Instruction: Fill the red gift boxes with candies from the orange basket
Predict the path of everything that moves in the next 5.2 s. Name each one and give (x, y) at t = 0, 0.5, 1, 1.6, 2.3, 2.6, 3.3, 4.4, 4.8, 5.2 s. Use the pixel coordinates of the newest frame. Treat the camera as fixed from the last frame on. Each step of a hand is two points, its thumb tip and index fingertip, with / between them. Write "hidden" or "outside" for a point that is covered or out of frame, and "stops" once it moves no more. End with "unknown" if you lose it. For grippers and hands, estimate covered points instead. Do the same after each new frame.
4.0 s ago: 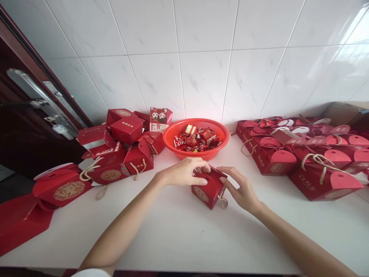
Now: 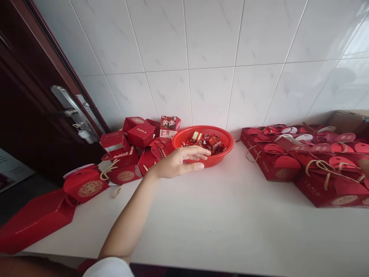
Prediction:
small red gift box with gold emblem: (141, 134) (141, 134) (145, 128) (221, 171) (210, 184) (210, 182) (208, 184) (208, 179) stops
left hand: (205, 166)/(211, 154) (165, 133)/(162, 121) (158, 131)/(141, 112) (199, 178)/(207, 143) (214, 171)/(215, 173) (201, 179)/(203, 165) (199, 197)/(203, 168) (196, 140)/(199, 138) (199, 130)/(202, 132) (199, 140)/(203, 141)

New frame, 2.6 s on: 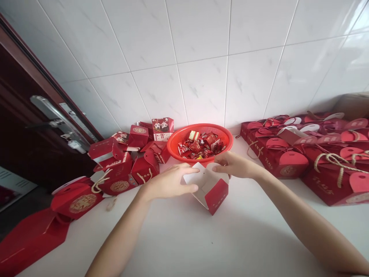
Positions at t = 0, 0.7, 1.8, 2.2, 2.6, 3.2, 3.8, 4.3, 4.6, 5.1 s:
handful of red wrapped candies: hidden hidden hidden hidden (204, 154) (204, 134) (204, 134) (212, 130) stops
left hand: (197, 186)/(200, 169) (197, 208)/(200, 172) (193, 140)/(196, 138) (195, 129)/(198, 131) (195, 140)/(199, 141) (203, 135)/(207, 130) (202, 124)/(194, 134) (194, 151)/(194, 147) (198, 148)/(196, 146) (200, 133)/(197, 132)
right hand: (210, 170)/(218, 172) (218, 189)/(211, 169) (206, 133)/(205, 134) (207, 139)/(203, 130) (207, 159)/(200, 153) (206, 132)/(210, 133) (203, 134)/(207, 134) (214, 125)/(216, 126) stops

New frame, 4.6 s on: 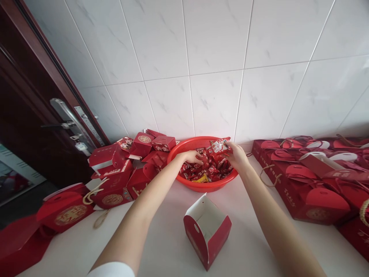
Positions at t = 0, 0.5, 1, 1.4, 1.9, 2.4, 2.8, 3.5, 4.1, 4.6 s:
handful of red wrapped candies: (221, 148) (220, 148) (218, 149) (222, 145) (220, 145) (222, 145) (222, 145) (217, 146) (222, 142) (209, 195)
left hand: (204, 165)/(201, 162) (207, 148)/(204, 147) (214, 148)/(210, 144) (212, 169)/(212, 164) (208, 177)/(207, 171) (208, 155)/(203, 155) (205, 150)/(204, 148) (210, 144)/(207, 143) (202, 182)/(201, 189) (204, 213)/(209, 211)
right hand: (223, 142)/(226, 144) (222, 140)/(226, 143) (215, 145)/(218, 145) (219, 145)/(224, 143) (217, 145)/(223, 143) (219, 145)/(224, 143) (218, 145)/(224, 143) (216, 147)/(217, 145) (222, 146)/(222, 142) (215, 212)/(211, 195)

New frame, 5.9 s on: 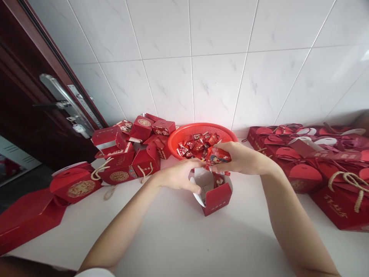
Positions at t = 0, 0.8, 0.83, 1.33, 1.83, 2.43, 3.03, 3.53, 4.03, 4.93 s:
small red gift box with gold emblem: (212, 192) (217, 194) (217, 195) (217, 196) (216, 195) (219, 194) (217, 194) (216, 195) (222, 196) (232, 189)
handful of red wrapped candies: (217, 159) (211, 174) (212, 175) (211, 184) (213, 185) (215, 186) hidden hidden hidden hidden
left hand: (201, 191)/(210, 171) (212, 206)/(218, 170) (212, 206)/(218, 169) (211, 206)/(217, 165) (211, 208)/(212, 163) (218, 196)/(219, 167) (215, 197)/(215, 185) (221, 194)/(225, 174) (230, 189)/(228, 172) (230, 187)/(226, 169)
right hand: (212, 168)/(224, 162) (214, 180)/(215, 175) (215, 181)/(216, 176) (217, 177)/(214, 173) unknown

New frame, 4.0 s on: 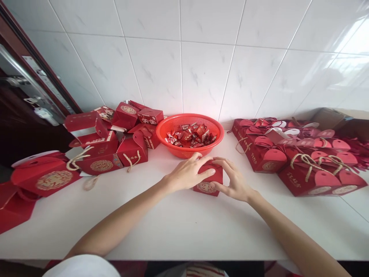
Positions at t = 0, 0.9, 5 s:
small red gift box with gold emblem: (208, 179) (218, 172) hidden
right hand: (210, 183)/(210, 163) (214, 180)/(215, 164) (212, 212)/(202, 212)

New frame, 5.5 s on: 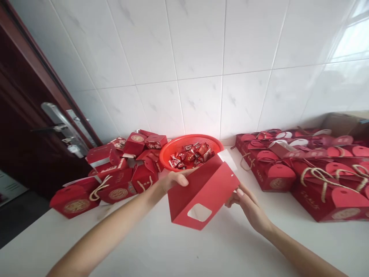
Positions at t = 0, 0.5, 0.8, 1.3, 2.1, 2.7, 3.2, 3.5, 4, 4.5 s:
tall red gift box with window: (202, 192) (207, 197) (197, 196) (192, 199) stops
right hand: (236, 189)/(225, 187) (227, 195)/(227, 190) (218, 176)/(215, 177) (202, 150)/(202, 150) (199, 136)/(202, 146) (202, 135)/(203, 142) unknown

